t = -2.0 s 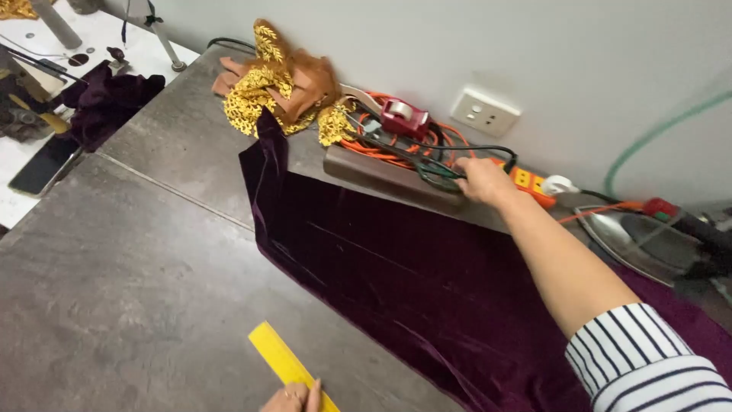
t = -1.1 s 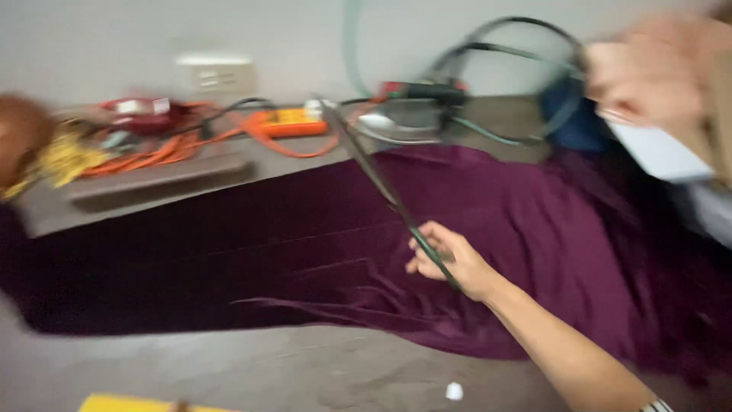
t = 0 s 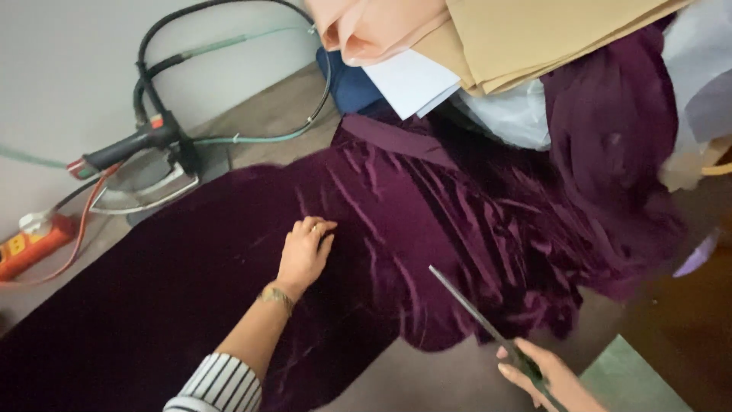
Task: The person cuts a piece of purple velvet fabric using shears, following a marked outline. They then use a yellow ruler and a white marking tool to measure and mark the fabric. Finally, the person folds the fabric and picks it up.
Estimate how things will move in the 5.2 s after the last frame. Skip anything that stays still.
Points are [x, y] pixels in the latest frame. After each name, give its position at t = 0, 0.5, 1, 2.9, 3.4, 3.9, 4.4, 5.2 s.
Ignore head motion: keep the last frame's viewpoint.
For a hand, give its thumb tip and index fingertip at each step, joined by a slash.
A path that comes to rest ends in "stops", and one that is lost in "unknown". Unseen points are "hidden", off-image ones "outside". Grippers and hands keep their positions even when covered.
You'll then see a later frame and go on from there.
green-handled shears: [499, 340] [492, 298] [513, 310] [532, 383] [543, 399] [535, 389] [527, 384] [528, 379]
left hand: [331, 237]/[335, 227] [342, 168]/[354, 154] [355, 188]/[352, 161] [421, 317]/[396, 279] [464, 353]/[448, 322] [446, 331]/[448, 328] [455, 334]/[445, 321] [441, 328]/[445, 323]
right hand: [500, 365]/[497, 364] [498, 329]/[488, 309] [505, 330]/[498, 313] outside/[536, 393] [547, 393]/outside [542, 397]/[523, 410] [527, 391]/[512, 407] [525, 382]/[513, 403]

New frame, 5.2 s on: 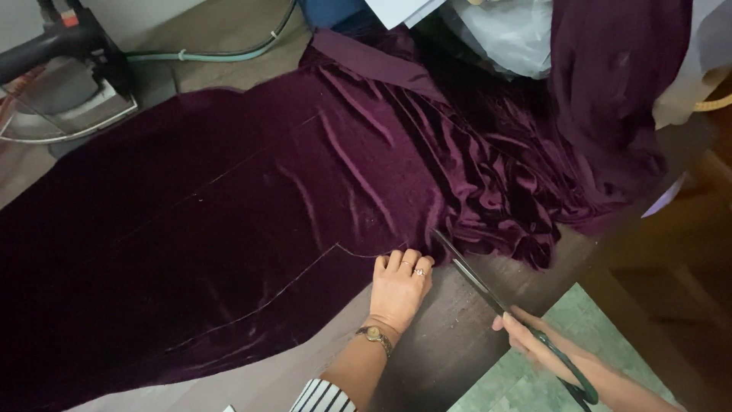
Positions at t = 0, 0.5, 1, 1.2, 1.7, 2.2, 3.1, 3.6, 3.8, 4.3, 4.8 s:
green-handled shears: [508, 314] [511, 315] [517, 314] [516, 314] [520, 317] [519, 318] [491, 297] [496, 297] [474, 273] [482, 269] [465, 254]
left hand: [424, 267]/[429, 262] [425, 267]/[431, 261] [427, 272]/[432, 263] [427, 271]/[432, 262] [428, 266]/[435, 261] [430, 270]/[433, 264] [428, 267]/[435, 263] [428, 267]/[434, 262] [431, 265]/[434, 261] [434, 266]/[438, 261] [441, 273]/[437, 260]
right hand: [504, 316]/[490, 336] [503, 314]/[494, 333] [507, 315]/[502, 332] [506, 313]/[501, 308] [508, 316]/[500, 325] [507, 320]/[525, 312] [476, 292]/[467, 299] [482, 291]/[504, 323] [459, 265]/[466, 297] [460, 262]/[482, 293] [448, 252]/[464, 285]

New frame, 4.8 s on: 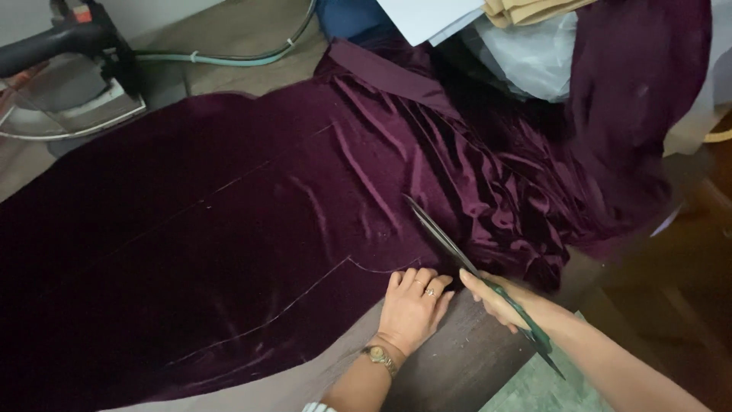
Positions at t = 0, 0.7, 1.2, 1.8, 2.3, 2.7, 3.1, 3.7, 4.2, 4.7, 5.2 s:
green-handled shears: [476, 275] [476, 278] [475, 275] [478, 277] [475, 280] [475, 276] [479, 271] [464, 267] [464, 272] [464, 264] [444, 247]
left hand: [452, 293]/[447, 279] [226, 306]/[180, 282] [237, 306]/[190, 282] [305, 247]/[269, 215] [403, 162]/[393, 128] [422, 154]/[409, 121] [367, 165]/[347, 137] [354, 211]/[324, 178] [358, 212]/[325, 178] [423, 279]/[417, 252] [423, 278]/[419, 254]
right hand: [460, 272]/[474, 306] [467, 281]/[479, 308] [469, 281]/[481, 305] [469, 279]/[483, 306] [476, 295]/[467, 285] [466, 286]/[465, 293] [482, 289]/[475, 296] [450, 264]/[463, 296] [447, 267]/[454, 276] [448, 257]/[463, 293] [426, 243]/[433, 259]

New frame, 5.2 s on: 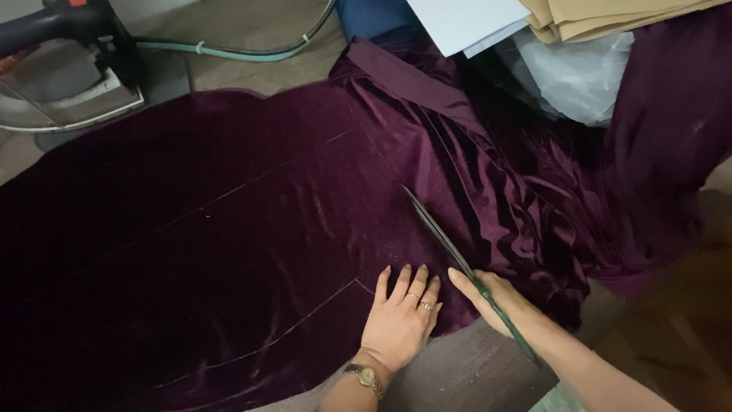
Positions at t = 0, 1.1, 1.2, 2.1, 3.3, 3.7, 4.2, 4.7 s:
green-handled shears: [467, 272] [442, 222] [434, 211] [416, 183] [390, 140] [422, 158] [501, 160] [493, 163]
bunched purple velvet remainder: [572, 204] [572, 204] [572, 204] [572, 204] [572, 204] [551, 188] [539, 189] [504, 154]
left hand: [442, 305]/[438, 277] [437, 307]/[438, 278] [437, 307]/[438, 278] [434, 310]/[436, 280] [434, 313]/[436, 281] [432, 312]/[435, 281] [435, 324]/[444, 293] outside
right hand: [449, 269]/[452, 282] [427, 215]/[445, 251] [415, 204]/[434, 239] [388, 172]/[419, 198] [357, 130]/[383, 160] [403, 160]/[430, 161] [480, 180]/[509, 164] [377, 278]/[373, 268]

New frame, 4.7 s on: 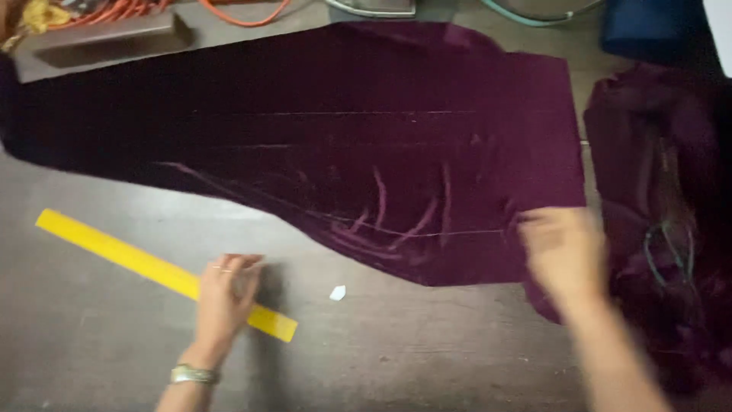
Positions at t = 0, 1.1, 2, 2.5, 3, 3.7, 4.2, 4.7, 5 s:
yellow ruler: [166, 275] [134, 274] [382, 152] [429, 86] [423, 94] [429, 95] [435, 94] stops
white tailor's chalk: [337, 293] [343, 283] [563, 137] [595, 101] [591, 112] [591, 114] [587, 125] stops
left hand: [260, 269]/[262, 259] [185, 289]/[179, 275] [277, 184]/[281, 183] [293, 121]/[280, 119] [283, 127]/[277, 126] [285, 128]/[278, 130] [291, 124]/[287, 126] stops
right hand: [530, 230]/[529, 221] [340, 286]/[346, 279] [561, 140]/[562, 136] [591, 103]/[592, 105] [587, 116]/[588, 118] [586, 116]/[587, 119] [585, 126]/[587, 127] [584, 129]/[588, 131] [586, 129]/[591, 133]

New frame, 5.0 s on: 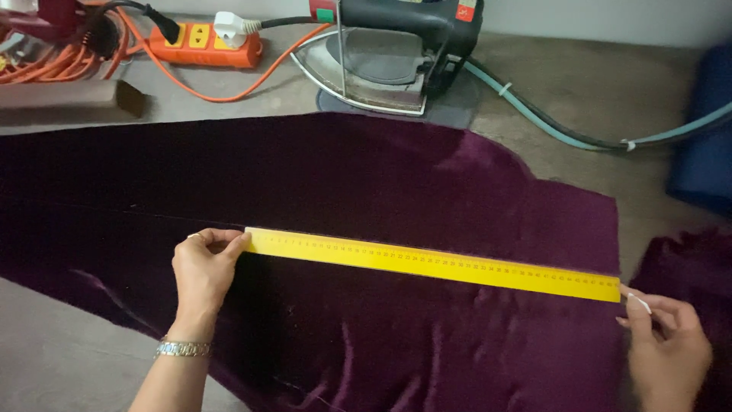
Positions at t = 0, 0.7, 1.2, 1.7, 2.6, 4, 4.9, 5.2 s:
yellow ruler: [430, 264] [415, 263] [423, 264] [430, 267] [429, 265] [255, 250] stops
white tailor's chalk: [640, 303] [645, 306] [646, 304] [651, 303] [662, 276] [328, 175] hidden hidden
chalk-marked purple velvet panel: [337, 257] [337, 257] [337, 257] [337, 257] [337, 257] [277, 251] [271, 262] [272, 264]
left hand: [247, 236]/[243, 241] [265, 246]/[261, 248] [267, 245]/[263, 242] [266, 245]/[248, 240] [291, 267]/[275, 252] [319, 311]/[309, 269] stops
right hand: [634, 299]/[640, 305] [638, 302]/[640, 306] [640, 301]/[646, 306] [648, 302]/[654, 307] [650, 271]/[659, 273] [329, 176]/[326, 172] [261, 208]/[253, 211] [261, 212]/[255, 220]

